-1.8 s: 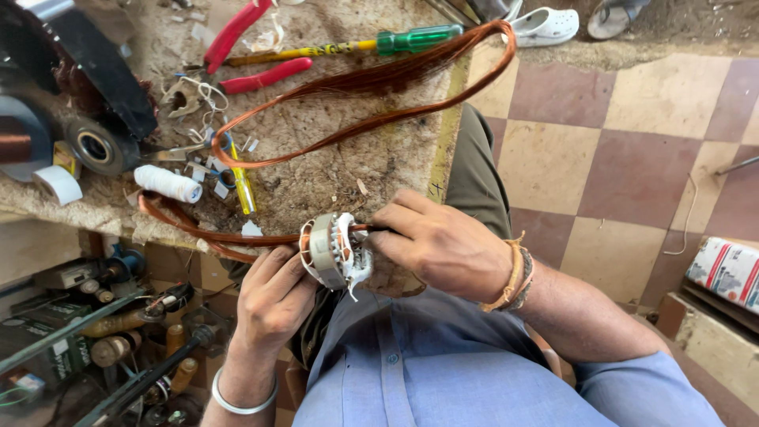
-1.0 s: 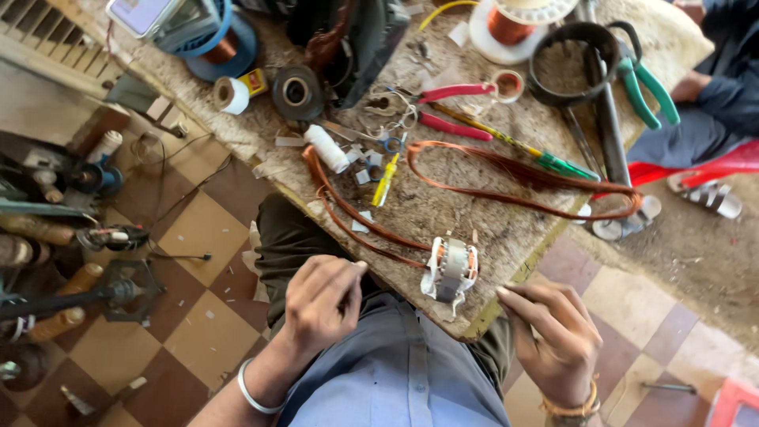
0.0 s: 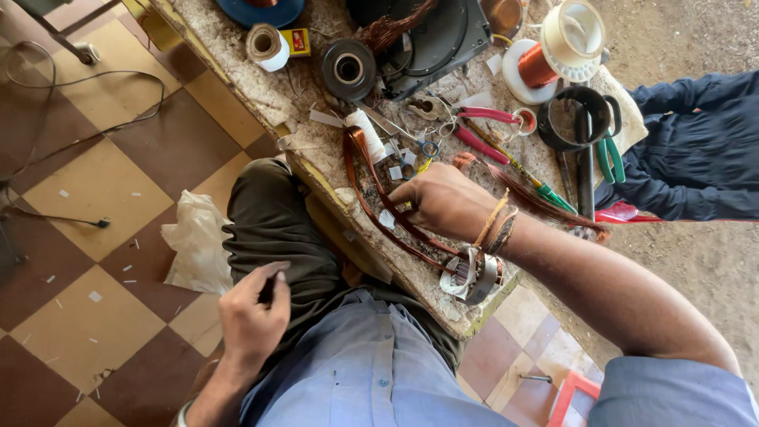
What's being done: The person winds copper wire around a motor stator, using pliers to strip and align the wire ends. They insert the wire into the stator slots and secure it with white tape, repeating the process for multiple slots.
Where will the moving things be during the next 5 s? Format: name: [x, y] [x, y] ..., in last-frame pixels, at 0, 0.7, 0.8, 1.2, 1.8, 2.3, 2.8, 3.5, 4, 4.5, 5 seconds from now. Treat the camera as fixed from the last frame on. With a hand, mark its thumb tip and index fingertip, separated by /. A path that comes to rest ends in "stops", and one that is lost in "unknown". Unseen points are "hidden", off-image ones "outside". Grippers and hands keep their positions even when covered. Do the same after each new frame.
small folded white insulation paper: [490, 271] [474, 225] [481, 221] [502, 226] [545, 245] [518, 290] [487, 345] [517, 348] [512, 347] [518, 292] [507, 274]
left hand: [282, 273]/[284, 261] [286, 263]/[287, 250] [303, 264]/[305, 251] [353, 273]/[359, 260] [430, 302]/[441, 291] [496, 321]/[505, 316] [473, 339]/[478, 333] [503, 357]/[517, 346] [497, 348]/[504, 342] [464, 287]/[476, 282] [447, 279]/[463, 270]
right hand: [405, 220]/[385, 205] [483, 228]/[485, 216] [488, 229]/[491, 217] [505, 231]/[508, 219] [542, 250]/[548, 243] [510, 367]/[508, 360] [516, 379]/[519, 359] [517, 361]/[533, 350] [512, 362]/[523, 344] [523, 298]/[529, 293] [507, 299]/[517, 280]

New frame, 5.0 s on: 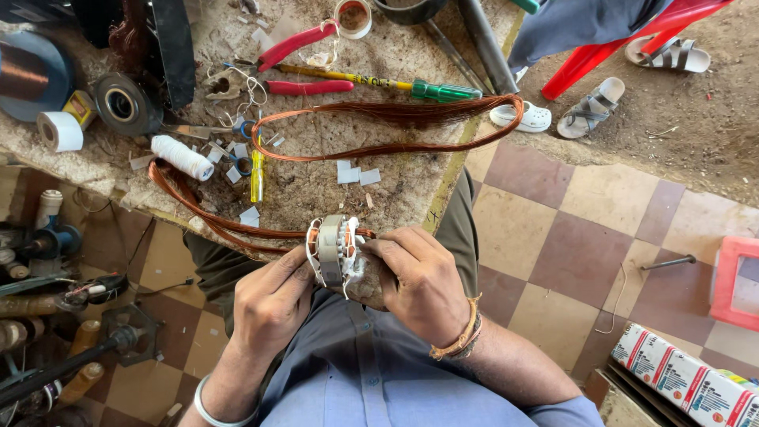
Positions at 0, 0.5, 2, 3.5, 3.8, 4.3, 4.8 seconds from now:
right hand: [380, 265]/[369, 244] [378, 261]/[370, 243] [372, 260]/[365, 244] [378, 274]/[364, 252] [379, 279]/[362, 249] [384, 280]/[363, 244] [386, 261]/[374, 237]

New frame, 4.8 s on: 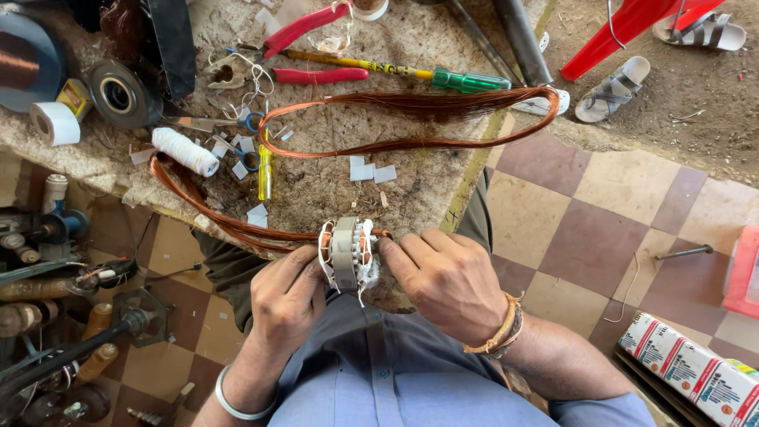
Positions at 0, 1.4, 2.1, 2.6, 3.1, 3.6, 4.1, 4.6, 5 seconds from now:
narrow copper wire coil: [223, 224] [223, 224] [223, 224] [223, 224] [223, 224] [223, 224] [223, 224] [223, 224] [227, 252]
left hand: [317, 263]/[325, 252] [343, 293]/[340, 261] [331, 294]/[332, 265] [327, 291]/[328, 260] [337, 284]/[336, 253] [338, 286]/[337, 254] [346, 287]/[347, 253] [167, 258]/[151, 238] [162, 227]/[161, 223]
right hand: [403, 267]/[390, 242] [364, 294]/[356, 268] [409, 236]/[389, 211] [388, 235]/[369, 219] [408, 230]/[391, 209] [433, 235]/[422, 213] [532, 315]/[532, 233] [409, 258]/[406, 219] [380, 267]/[368, 231]

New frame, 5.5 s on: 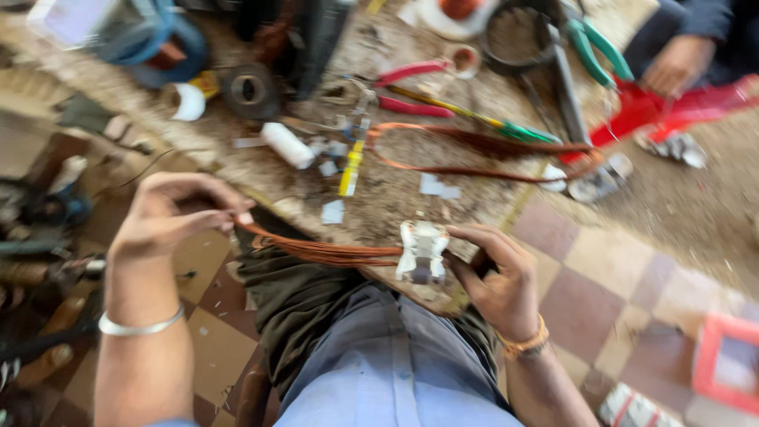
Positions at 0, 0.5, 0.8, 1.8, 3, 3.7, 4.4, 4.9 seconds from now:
narrow copper wire coil: [314, 250] [308, 255] [307, 261] [330, 249] [326, 268] [359, 251] [322, 222] [316, 215]
left hand: [222, 218]/[231, 206] [218, 204]/[227, 208] [234, 197]/[238, 209] [237, 186]/[233, 202] [250, 201]/[269, 219] [358, 279]/[348, 244] [391, 241]/[392, 234] [391, 248]/[390, 245]
right hand: [450, 258]/[455, 229] [493, 245]/[492, 208] [472, 247]/[479, 197] [455, 259]/[475, 235] [453, 262]/[459, 230] [448, 258]/[450, 240] [459, 262]/[467, 237] [483, 248]/[484, 212]

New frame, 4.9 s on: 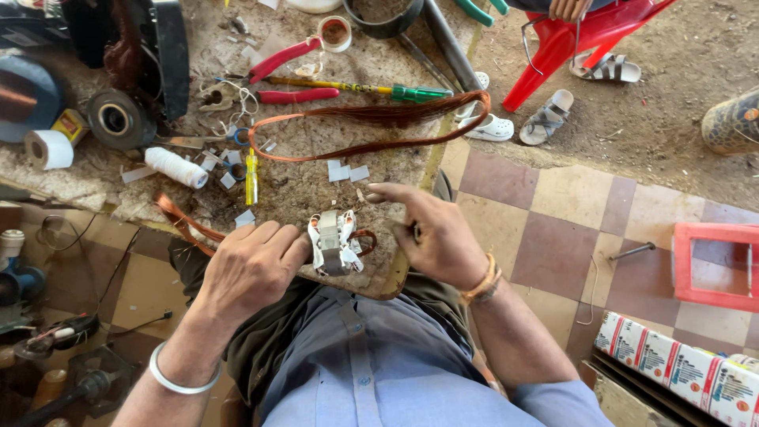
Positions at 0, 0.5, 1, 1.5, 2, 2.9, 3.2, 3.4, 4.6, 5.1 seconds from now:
narrow copper wire coil: [202, 235] [201, 235] [205, 235] [204, 237] [201, 238] [207, 242] [201, 244] [191, 238] [233, 248] [239, 235]
left hand: [298, 247]/[298, 245] [295, 237]/[293, 244] [301, 247]/[300, 247] [301, 251]/[300, 247] [303, 244]/[299, 246] [301, 245]/[303, 241] [296, 248]/[298, 247] [291, 241]/[298, 235] [335, 272]/[294, 249] [289, 246]/[277, 232]
right hand: [393, 223]/[379, 187] [384, 216]/[372, 172] [385, 223]/[373, 192] [373, 231]/[359, 211] [406, 192]/[403, 173] [364, 241]/[358, 222] stops

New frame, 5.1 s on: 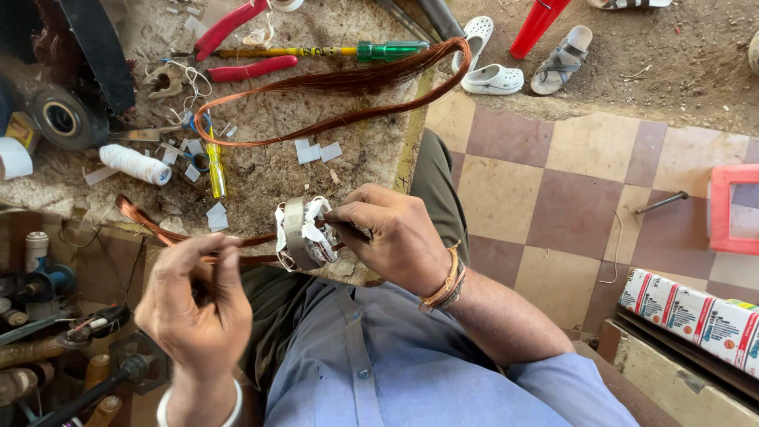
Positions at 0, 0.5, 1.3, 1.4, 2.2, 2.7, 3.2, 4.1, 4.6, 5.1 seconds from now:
narrow copper wire coil: [184, 240] [171, 235] [174, 220] [177, 216] [178, 208] [177, 204] [175, 200] [173, 197] stops
left hand: [249, 243]/[230, 230] [272, 248]/[276, 228] [276, 244]/[280, 223] [279, 242]/[282, 223] [280, 239]/[282, 219] [281, 234]/[281, 217] [293, 239]/[288, 219] [275, 245]/[284, 223] [284, 235]/[283, 218] [273, 237]/[278, 216]
right hand: [335, 234]/[328, 214] [335, 233]/[326, 212] [339, 230]/[331, 206] [341, 232]/[335, 209] [345, 233]/[339, 210] [349, 231]/[337, 208] [350, 232]/[343, 216] [347, 236]/[342, 215] [345, 227]/[335, 206] [351, 235]/[343, 212]

